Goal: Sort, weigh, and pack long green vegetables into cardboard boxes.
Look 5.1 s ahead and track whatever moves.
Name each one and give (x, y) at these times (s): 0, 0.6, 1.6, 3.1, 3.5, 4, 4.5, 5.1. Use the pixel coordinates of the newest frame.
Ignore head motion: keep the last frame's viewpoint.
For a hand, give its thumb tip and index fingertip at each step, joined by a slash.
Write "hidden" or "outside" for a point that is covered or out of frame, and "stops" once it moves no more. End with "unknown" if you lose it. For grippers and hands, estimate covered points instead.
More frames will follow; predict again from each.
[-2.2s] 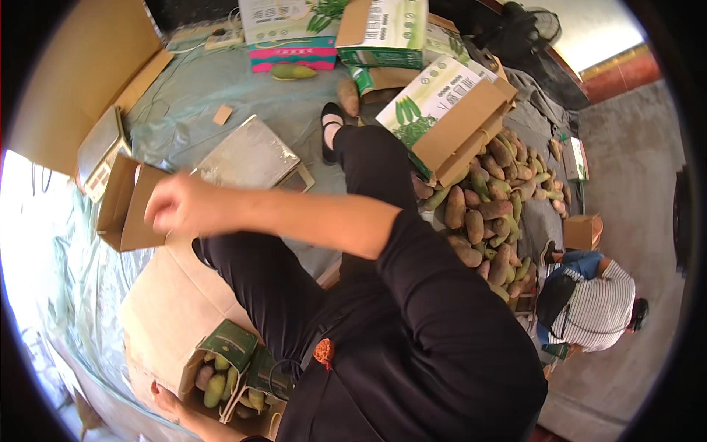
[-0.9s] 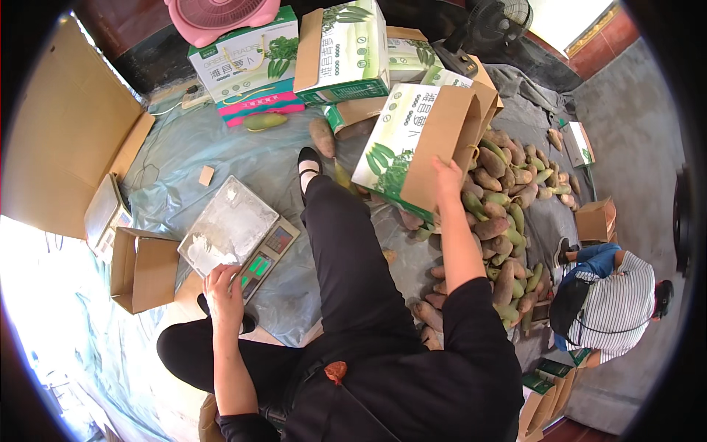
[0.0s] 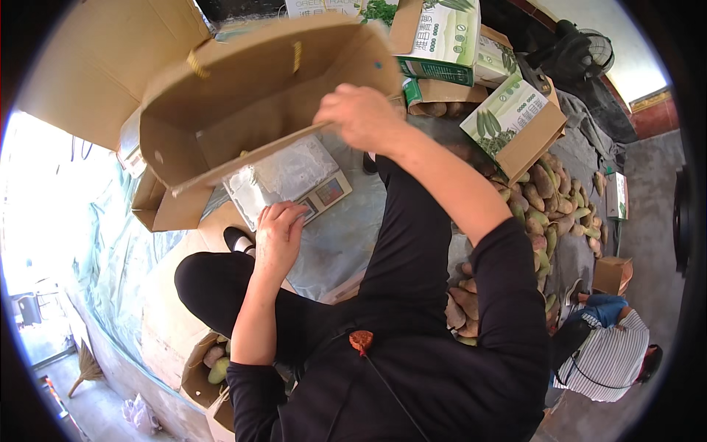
green and white cardboard box with yellow handles: (265, 102) (268, 157) (278, 159) (254, 172) (281, 147) (279, 156) stops
muddy yellow-green radish: hidden hidden (413, 240) (256, 118) hidden hidden hidden hidden
left hand: (301, 219)/(304, 210) (289, 213)/(293, 200) (254, 205)/(249, 193) (261, 205)/(259, 195) (264, 204)/(261, 191) (261, 205)/(257, 196) (253, 206)/(249, 197) (250, 209)/(244, 201)
right hand: (333, 125)/(326, 119) (306, 162)/(299, 150) (430, 252)/(432, 246) (278, 137)/(268, 101) (257, 192)/(255, 180) (381, 112)/(380, 101) (475, 211)/(477, 216) (481, 203)/(483, 213)

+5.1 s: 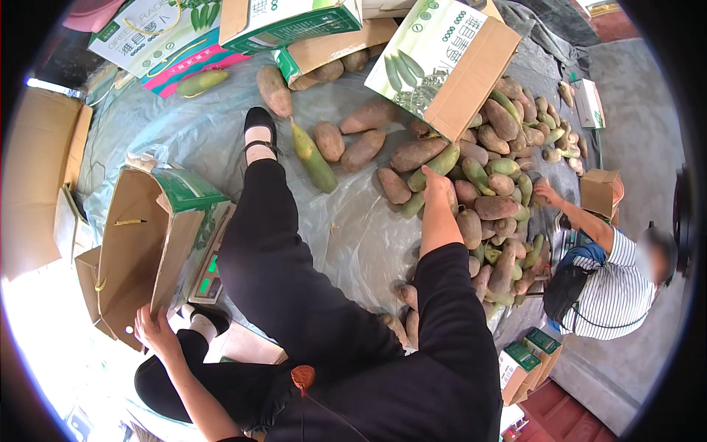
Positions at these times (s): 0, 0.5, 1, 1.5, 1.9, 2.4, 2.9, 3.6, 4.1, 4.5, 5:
long green radish: (435, 167) (410, 187) (129, 168) (173, 202) hidden hidden hidden hidden (178, 215) stops
pinkish-brown muddy radish: hidden hidden hidden hidden hidden (489, 227) (489, 227) (487, 206) (438, 145) (133, 203) (160, 265)
left hand: (159, 309)/(151, 306) (163, 311)/(155, 305) (169, 307)/(163, 300) (165, 301)/(158, 293) (162, 301)/(151, 292) outside outside outside (266, 425)/(267, 426) (193, 332)/(170, 316) (204, 326)/(171, 310)
right hand: (422, 164)/(430, 173) (402, 200)/(409, 194) (202, 188)/(173, 127) (155, 234)/(154, 224) (178, 180)/(175, 155) (451, 217)/(451, 213) (497, 198)/(518, 200) (490, 206)/(504, 209) (474, 156)/(480, 147) (114, 208)/(123, 156) (148, 262)/(152, 246)

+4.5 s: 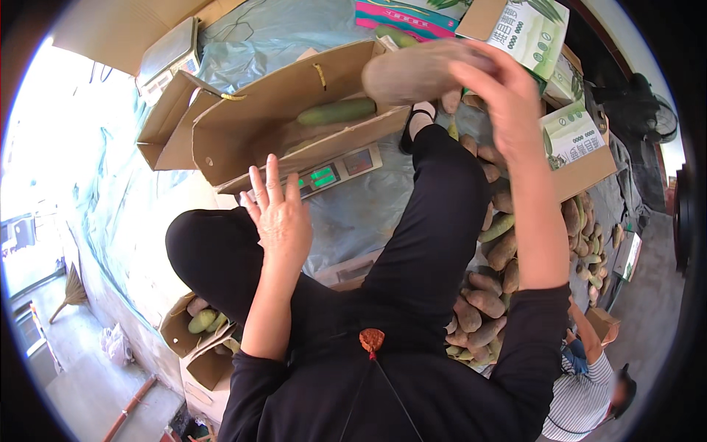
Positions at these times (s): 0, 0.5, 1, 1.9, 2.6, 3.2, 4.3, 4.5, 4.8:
pinkish-brown muddy radish: (422, 73) (290, 134) (294, 121) stops
short brown muddy radish: (486, 215) (486, 215) (486, 215) (481, 217) (497, 141) (372, 117) stops
left hand: (301, 207)/(293, 176) (310, 209)/(296, 173) (301, 201)/(291, 166) (295, 212)/(290, 181) (312, 212)/(303, 184) (319, 199)/(314, 182) (325, 200)/(315, 172) (334, 203)/(328, 176) (329, 206)/(327, 182)
right hand: (461, 69)/(464, 51) (305, 120)/(314, 112) (506, 153)/(506, 144) (474, 221)/(492, 222) (493, 162)/(504, 139) (446, 99)/(446, 75) unknown

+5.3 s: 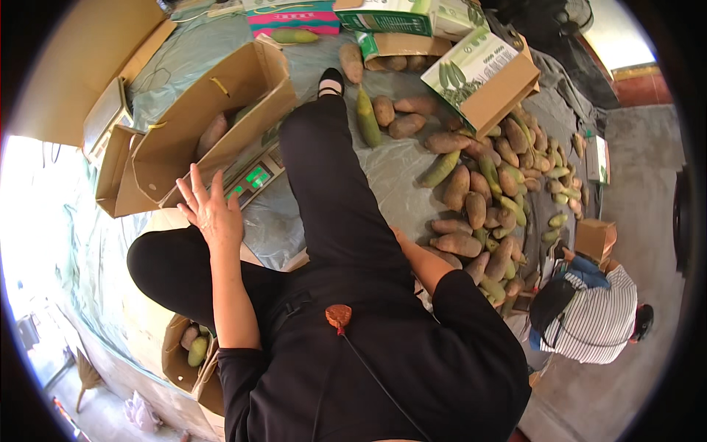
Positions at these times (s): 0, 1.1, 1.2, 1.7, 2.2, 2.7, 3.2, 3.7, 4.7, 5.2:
long green radish with yellow tip: (367, 116) (367, 116) (367, 116) (375, 106) (311, 25) (237, 106) (246, 119) stops
curved green radish: (440, 169) (440, 169) (440, 169) (440, 169) (440, 169) (440, 169) (440, 169) (440, 169) (419, 188) (374, 71)
left hand: (232, 196)/(218, 173) (236, 205)/(222, 180) (238, 203)/(225, 178) (245, 201)/(231, 178) (247, 199)/(230, 176) (240, 199)/(225, 176) (233, 197)/(220, 175) (224, 196)/(214, 173) (233, 202)/(221, 179) (240, 199)/(226, 177)

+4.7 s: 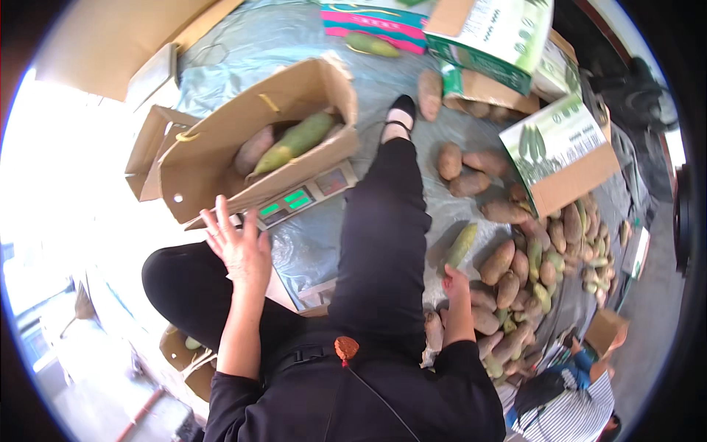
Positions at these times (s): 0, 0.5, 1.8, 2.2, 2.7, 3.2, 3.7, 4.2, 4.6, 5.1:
curved green radish: (460, 248) (449, 131) (234, 166) stops
tapered brown muddy radish: hidden hidden (455, 328) (455, 328) (453, 323) (448, 325) (463, 241) (274, 118) (251, 149) (242, 146)
right hand: (446, 263)/(450, 266) (463, 186)/(473, 156) (408, 302)/(410, 295) (452, 308)/(456, 306) (450, 338)/(470, 329) (444, 338)/(457, 336) (470, 269)/(487, 246) (340, 124)/(341, 68) (286, 147)/(304, 114) (275, 148)/(282, 103)

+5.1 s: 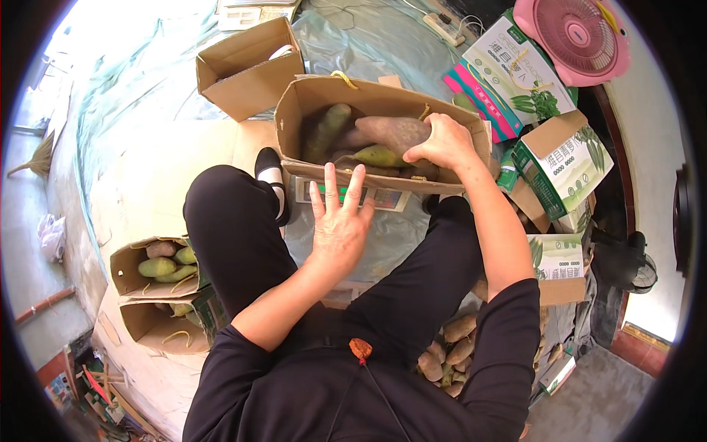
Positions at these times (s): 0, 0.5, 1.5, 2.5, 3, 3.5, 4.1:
tapered brown muddy radish: (394, 135) (359, 157) stops
oblong brown muddy radish: hidden hidden (394, 358) (403, 368) (408, 373) (408, 373) hidden
left hand: (362, 225)/(368, 202) (360, 227)/(368, 200) (349, 200)/(362, 179) (350, 202)/(368, 181) (398, 268)/(384, 275) outside outside
right hand: (412, 156)/(430, 125) (396, 145)/(403, 113) (385, 343)/(390, 340) (388, 325)/(392, 321) (371, 319)/(374, 315) (373, 316)/(376, 312) (378, 314)/(378, 312)

